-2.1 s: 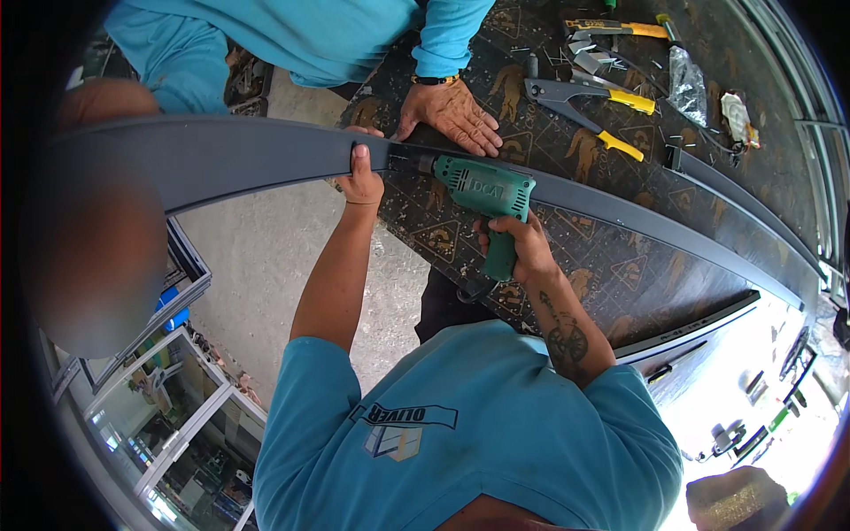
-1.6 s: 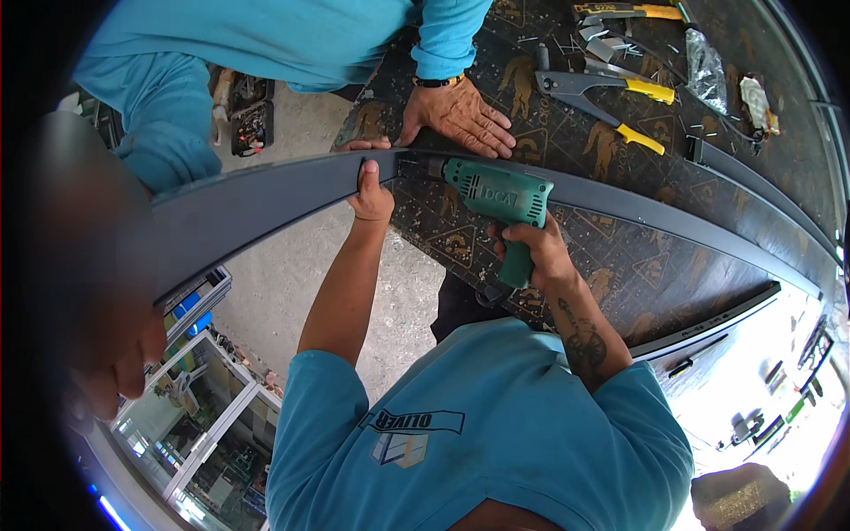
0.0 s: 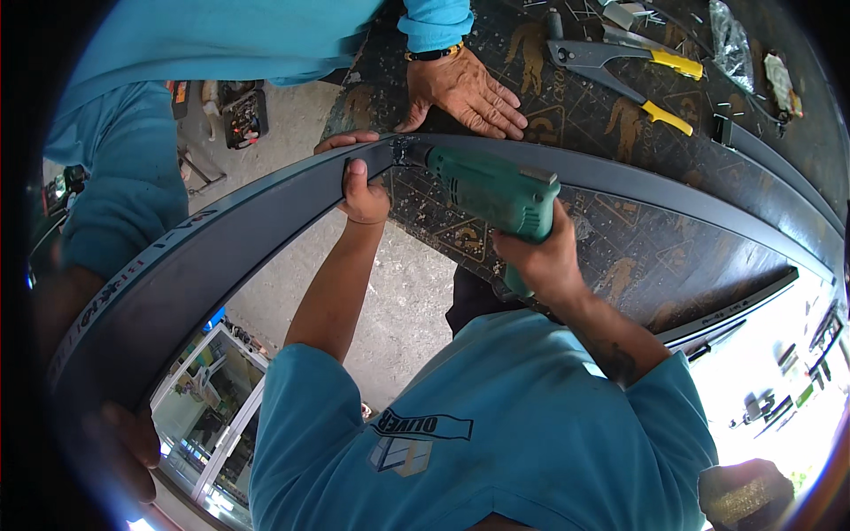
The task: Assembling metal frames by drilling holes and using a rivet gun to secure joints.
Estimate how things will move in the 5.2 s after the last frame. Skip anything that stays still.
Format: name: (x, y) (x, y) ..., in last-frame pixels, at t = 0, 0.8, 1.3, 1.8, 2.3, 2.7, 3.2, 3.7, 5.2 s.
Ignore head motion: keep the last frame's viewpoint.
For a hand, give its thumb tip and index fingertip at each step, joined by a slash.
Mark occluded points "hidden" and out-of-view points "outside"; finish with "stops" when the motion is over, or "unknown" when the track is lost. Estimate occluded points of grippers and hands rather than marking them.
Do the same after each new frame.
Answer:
green electric drill: (497, 196) (462, 214) (466, 202) (511, 197) (631, 265) stops
yellow-handled rivet gun: (620, 73) (620, 73) (620, 73) (620, 73) (620, 73) (622, 62) (570, 174) (510, 297) (457, 253)
left hand: (359, 159)/(348, 137) (361, 162)/(350, 133) (359, 160)/(348, 136) (357, 157)/(346, 135) (341, 143)/(343, 133) (434, 256)/(416, 237) (537, 237)/(512, 175) (539, 316)/(509, 284) (456, 297)/(431, 264)
right hand: (502, 238)/(511, 197) (487, 258)/(494, 189) (494, 244)/(500, 172) (521, 244)/(526, 199) (639, 291)/(626, 266) (653, 134)/(662, 113) (642, 243)/(629, 215) (692, 53)/(688, 56) (439, 306)/(436, 273)

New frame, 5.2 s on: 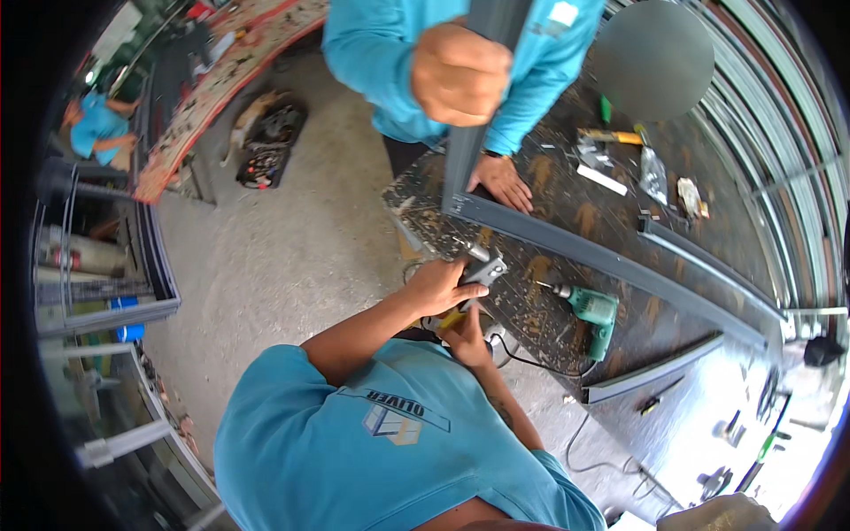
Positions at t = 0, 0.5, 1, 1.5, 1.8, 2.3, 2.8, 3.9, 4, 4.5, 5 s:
yellow-handled rivet gun: (475, 279) (466, 263) (462, 259) (467, 255) (465, 252) (472, 247) (474, 247) (470, 268) (454, 285) (560, 259) (597, 179)
left hand: (482, 293)/(463, 274) (482, 229)/(474, 241) (477, 228)/(469, 241) (476, 223)/(448, 216) (479, 226)/(453, 210) (476, 227)/(457, 211) (472, 223)/(456, 212) (454, 224)/(469, 244) (430, 240)/(452, 258) (401, 245)/(414, 261) (437, 178)/(415, 146)
right hand: (442, 331)/(449, 300) (459, 288)/(479, 265) (455, 282)/(475, 264) (464, 281)/(480, 258) (463, 276)/(429, 278) (479, 282)/(461, 280) (475, 289)/(465, 275) (435, 309)/(446, 301) (435, 332)/(454, 312) (545, 292)/(539, 293) (583, 209)/(592, 204)

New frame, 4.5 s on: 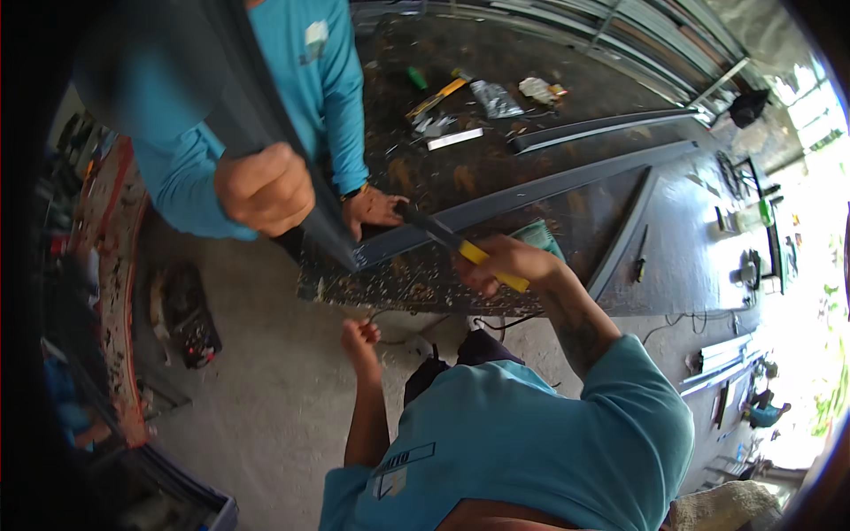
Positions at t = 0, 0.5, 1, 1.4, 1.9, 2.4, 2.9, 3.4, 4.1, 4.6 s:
yellow-handled rivet gun: (458, 244) (440, 146) (447, 150) stops
left hand: (343, 322)/(364, 324) (323, 253)/(289, 241) (274, 208)/(264, 212) (269, 210)/(259, 218) (353, 313)/(338, 314) (379, 303)/(370, 305) (399, 294)/(393, 301) (398, 296)/(387, 301) (401, 293)/(388, 295) (416, 348)/(404, 346)
right hand: (472, 273)/(469, 277) (457, 175)/(461, 165) (569, 214)/(576, 208) (558, 177)/(573, 182) (600, 194)/(611, 187) (605, 235)/(624, 224) (578, 172)/(586, 173) (564, 128)/(560, 137) (592, 180)/(590, 176) (581, 213)/(581, 206)

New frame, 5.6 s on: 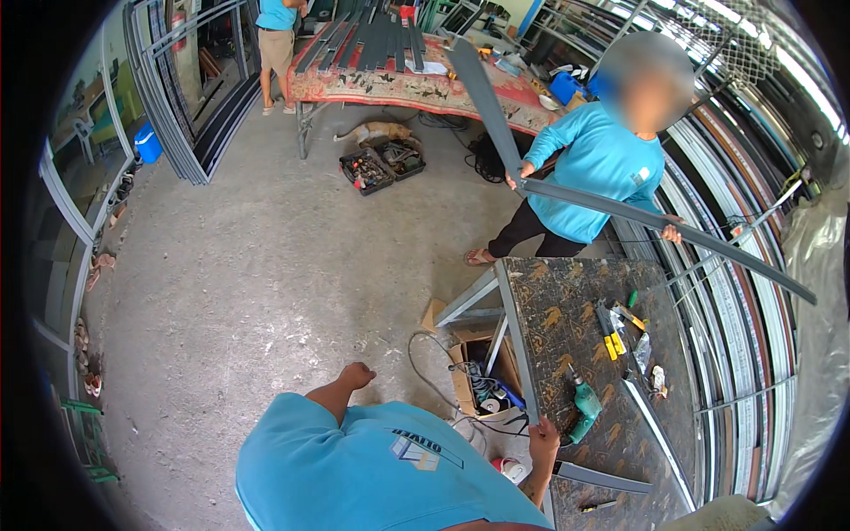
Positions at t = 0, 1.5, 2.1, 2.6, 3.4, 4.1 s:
left hand: (374, 375)/(365, 374) (366, 385)/(356, 385) stops
right hand: (534, 427)/(542, 419) (520, 442)/(530, 433) (511, 438)/(520, 427) (508, 442)/(516, 431) stops

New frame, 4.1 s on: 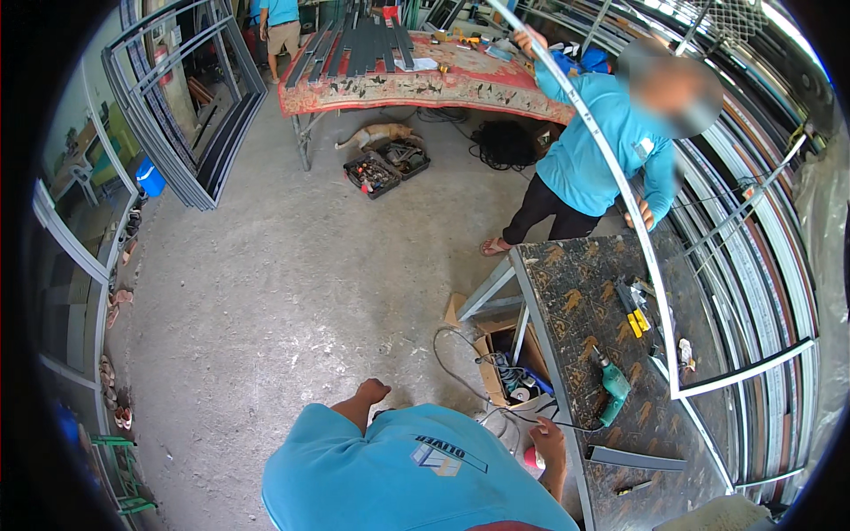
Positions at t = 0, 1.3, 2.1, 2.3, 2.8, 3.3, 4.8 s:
short dark gray metal profile: (636, 459) (636, 459) hidden hidden hidden hidden (730, 454)
left hand: (390, 389)/(381, 391) (444, 364)/(438, 366) (504, 354)/(496, 352) (511, 351)/(502, 349) (486, 367)/(473, 367) (505, 366)/(494, 362) (479, 356)/(479, 355)
right hand: (532, 429)/(540, 419) (598, 419)/(603, 412) (625, 484)/(630, 488) (646, 467)/(652, 475) (688, 443)/(697, 454) (711, 460)/(720, 473) (723, 464)/(738, 481)

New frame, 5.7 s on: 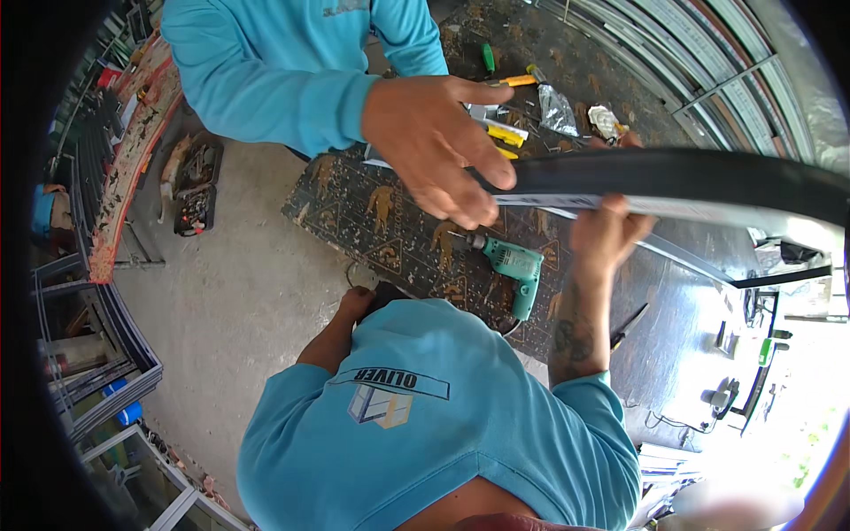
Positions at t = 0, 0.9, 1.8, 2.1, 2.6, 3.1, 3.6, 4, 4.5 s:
short dark gray metal profile: (637, 182) (472, 33) (287, 23) stops
left hand: (373, 293)/(367, 293) (359, 272)/(357, 274) (359, 269)/(356, 268) (344, 279)/(339, 277) (347, 266)/(341, 267) (349, 270)/(345, 270) (353, 270)/(348, 270) (354, 270)/(348, 268) (357, 269)/(353, 264)
right hand: (620, 195)/(640, 149) (418, 58)/(471, 10) (501, 293)/(545, 265) (500, 298)/(543, 265) stops

